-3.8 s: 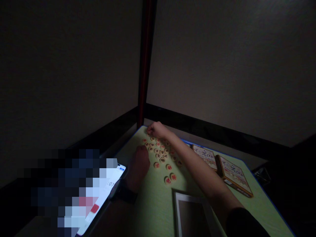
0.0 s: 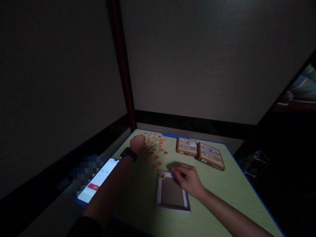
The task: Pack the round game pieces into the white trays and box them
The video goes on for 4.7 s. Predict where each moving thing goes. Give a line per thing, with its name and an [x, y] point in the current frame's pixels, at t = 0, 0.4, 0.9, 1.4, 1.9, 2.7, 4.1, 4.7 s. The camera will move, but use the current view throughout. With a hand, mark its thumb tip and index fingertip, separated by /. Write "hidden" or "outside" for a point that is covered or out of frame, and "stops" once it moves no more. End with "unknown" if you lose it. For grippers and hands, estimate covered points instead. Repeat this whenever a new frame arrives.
white cardboard tray: [173, 192] [173, 192] [173, 192] [173, 190] [179, 190] [182, 189] [191, 188] [190, 187]
round wooden chess piece: hidden hidden hidden [164, 174] [169, 174] [170, 176] [179, 172] [178, 174]
left hand: [143, 143]/[144, 142] [147, 142]/[146, 139] [162, 178]/[162, 179] [162, 176]/[163, 177] [168, 176]/[169, 173] [170, 181]/[166, 173] [179, 183]/[175, 177] [178, 182]/[175, 176]
right hand: [172, 168]/[171, 174] [173, 166]/[172, 172] [172, 168]/[171, 174] [174, 175]/[170, 177] [179, 175]/[176, 174] [171, 180]/[168, 176] [183, 176]/[179, 173] [182, 178]/[177, 175]

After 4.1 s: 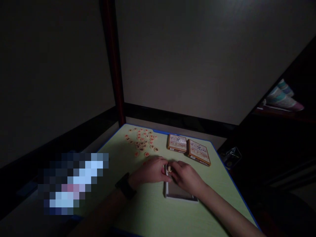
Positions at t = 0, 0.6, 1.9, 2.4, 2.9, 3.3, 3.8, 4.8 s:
left hand: [169, 180]/[165, 174] [168, 179]/[165, 173] [168, 179]/[165, 172] [171, 172]/[167, 166] [170, 174]/[164, 169] [168, 173]/[164, 171] [170, 175]/[165, 167] [146, 148]/[145, 147]
right hand: [172, 172]/[169, 169] [171, 174]/[167, 172] [171, 172]/[169, 172] [179, 165]/[178, 165] [173, 171]/[165, 170] [170, 170]/[167, 168] [170, 172]/[167, 168] [149, 138]/[146, 138]

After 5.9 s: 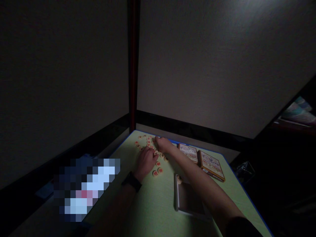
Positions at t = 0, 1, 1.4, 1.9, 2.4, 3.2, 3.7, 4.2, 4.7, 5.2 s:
round wooden chess piece: hidden [191, 184] [187, 186] [183, 182] [184, 184] [185, 183] hidden hidden hidden hidden
round wooden chess piece: hidden [180, 167] [176, 167] [177, 169] [177, 169] [181, 173] [184, 182] [182, 182] stops
left hand: [156, 155]/[155, 155] [181, 171]/[184, 168] [175, 170]/[179, 165] [178, 173]/[181, 169] [177, 172]/[181, 169] [182, 176]/[186, 171] [183, 185]/[183, 174] [178, 183]/[182, 180] [177, 181]/[181, 179] [177, 181]/[181, 178]
right hand: [156, 148]/[155, 142] [194, 189]/[188, 184] [193, 189]/[186, 186] [186, 186]/[185, 186] [187, 188]/[182, 185] [189, 183]/[184, 173] [186, 187]/[185, 183] [186, 185]/[185, 184] stops

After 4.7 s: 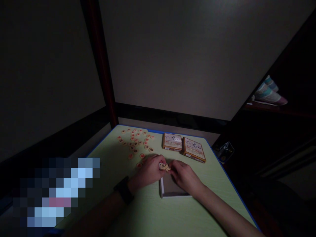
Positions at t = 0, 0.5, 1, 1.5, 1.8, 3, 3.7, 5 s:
left hand: [161, 169]/[165, 166] [161, 169]/[165, 166] [162, 170]/[166, 165] [162, 169]/[166, 164] [161, 164]/[162, 158] [138, 147]/[137, 144] [141, 147]/[139, 146] [163, 159]/[158, 157]
right hand: [170, 170]/[170, 171] [170, 170]/[170, 171] [169, 170]/[169, 171] [170, 170]/[167, 169] [171, 171]/[168, 170] [170, 172]/[172, 170] [140, 136]/[142, 132] [172, 181]/[165, 181]

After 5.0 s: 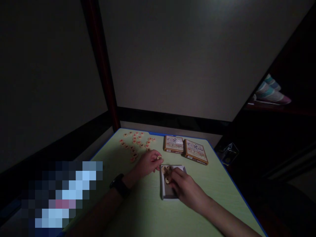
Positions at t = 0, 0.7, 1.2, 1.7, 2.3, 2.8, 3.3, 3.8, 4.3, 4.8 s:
right hand: [174, 184]/[167, 184] [171, 182]/[165, 179] [171, 182]/[167, 178] [171, 187]/[168, 184] [168, 183]/[166, 180] [172, 189]/[165, 183] [170, 192]/[163, 185] [169, 185]/[168, 185] [169, 185]/[166, 182] [168, 182]/[166, 181]

